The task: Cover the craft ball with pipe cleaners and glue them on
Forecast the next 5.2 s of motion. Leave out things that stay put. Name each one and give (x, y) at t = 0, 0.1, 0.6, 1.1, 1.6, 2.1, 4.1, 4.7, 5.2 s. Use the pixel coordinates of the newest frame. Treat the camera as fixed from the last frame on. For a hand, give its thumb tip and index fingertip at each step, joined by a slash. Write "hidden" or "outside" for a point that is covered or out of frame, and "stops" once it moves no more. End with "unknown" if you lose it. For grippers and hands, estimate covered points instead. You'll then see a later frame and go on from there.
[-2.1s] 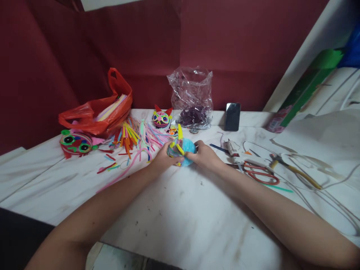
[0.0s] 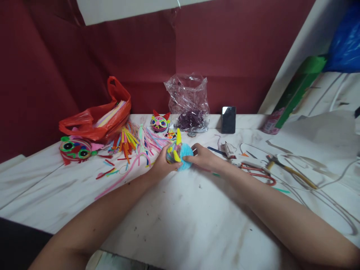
blue pipe-cleaner craft ball with yellow ears: (180, 156) (179, 156) (179, 156) (180, 156) (178, 156) (180, 154) (171, 147) (173, 150) (173, 151)
white hot glue gun: (229, 151) (229, 151) (229, 151) (229, 151) (229, 151) (229, 151) (233, 151) (216, 153) (195, 158)
left hand: (182, 163)/(172, 144) (182, 164)/(172, 144) (181, 166)/(173, 143) (181, 166)/(174, 144) (174, 152)/(172, 145) (177, 162)/(173, 144) (171, 151)/(164, 142) (171, 154)/(163, 144) (173, 155)/(164, 144)
right hand: (183, 159)/(189, 152) (182, 158)/(189, 152) (181, 157)/(188, 153) (181, 155)/(187, 152) (182, 155)/(186, 153) (185, 149)/(187, 155) (242, 162)/(241, 158) (219, 162)/(215, 167) (198, 170)/(195, 169)

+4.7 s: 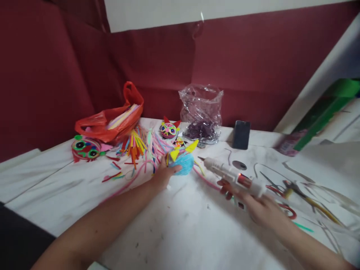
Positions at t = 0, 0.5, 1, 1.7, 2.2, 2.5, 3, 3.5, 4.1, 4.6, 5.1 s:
white hot glue gun: (233, 176) (208, 178) (210, 180) (212, 183) (212, 181) (211, 182) (212, 181) (211, 182) (209, 183) (206, 184) (210, 182)
right hand: (234, 186)/(228, 189) (209, 190)/(206, 188) (209, 192)/(209, 193) (211, 193)/(209, 194) (211, 192)/(210, 196) (211, 195)/(212, 199) (211, 192)/(210, 197) (209, 195)/(209, 198) (208, 196)/(210, 202) (206, 200)/(210, 206) (209, 195)/(211, 201)

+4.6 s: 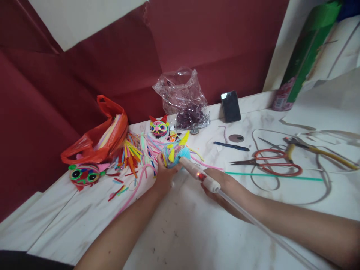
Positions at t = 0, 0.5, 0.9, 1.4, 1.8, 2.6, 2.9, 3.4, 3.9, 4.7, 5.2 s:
white hot glue gun: (197, 174) (199, 171) (202, 169) (202, 168) (203, 168) (203, 168) (202, 169) (201, 170) (201, 171) (205, 165) (210, 157)
right hand: (206, 188)/(209, 193) (206, 182)/(209, 188) (205, 181)/(208, 186) (205, 178)/(207, 183) (205, 178)/(202, 180) (206, 178)/(203, 181) (205, 179)/(204, 183) (205, 180)/(202, 183) (204, 182)/(202, 185) (207, 175)/(205, 180) (213, 168)/(213, 170)

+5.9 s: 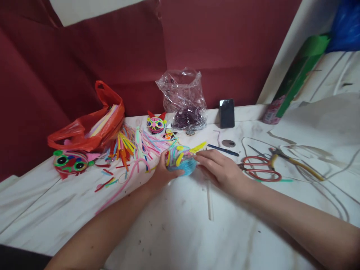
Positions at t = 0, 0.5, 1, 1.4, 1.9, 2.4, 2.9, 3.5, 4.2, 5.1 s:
left hand: (183, 171)/(172, 150) (189, 178)/(178, 153) (189, 176)/(178, 153) (186, 166)/(176, 152) (186, 167)/(176, 154) (185, 167)/(175, 153) (187, 171)/(178, 152) (186, 170)/(176, 149) (179, 161)/(176, 149) (181, 165)/(176, 148)
right hand: (201, 167)/(193, 160) (200, 170)/(196, 170) (200, 172)/(191, 166) (196, 175)/(186, 166) (197, 175)/(186, 169) (198, 174)/(187, 166) (200, 173)/(189, 165) (201, 169)/(191, 157) (200, 172)/(191, 160) (197, 176)/(185, 165)

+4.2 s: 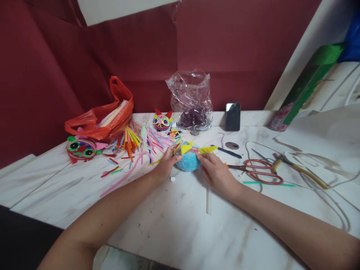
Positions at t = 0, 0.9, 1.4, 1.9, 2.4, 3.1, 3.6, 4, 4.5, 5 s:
blue pipe-cleaner craft ball with yellow ears: (187, 158) (185, 158) (185, 158) (183, 157) (180, 155) stops
white hot glue gun: (208, 180) (208, 180) (208, 180) (208, 180) (208, 180) (225, 157) (216, 172) (213, 173) stops
left hand: (182, 156)/(180, 145) (184, 159)/(180, 144) (185, 159)/(179, 143) (185, 158)/(178, 143) (180, 156)/(173, 141) (178, 155)/(170, 143) (182, 157)/(172, 144) stops
right hand: (202, 167)/(193, 155) (198, 170)/(187, 159) (197, 171)/(189, 160) (200, 170)/(191, 159) (220, 159)/(218, 156) (229, 167)/(228, 163) (215, 183)/(210, 185) (212, 183)/(209, 184) (213, 182)/(211, 185) (213, 182)/(212, 187)

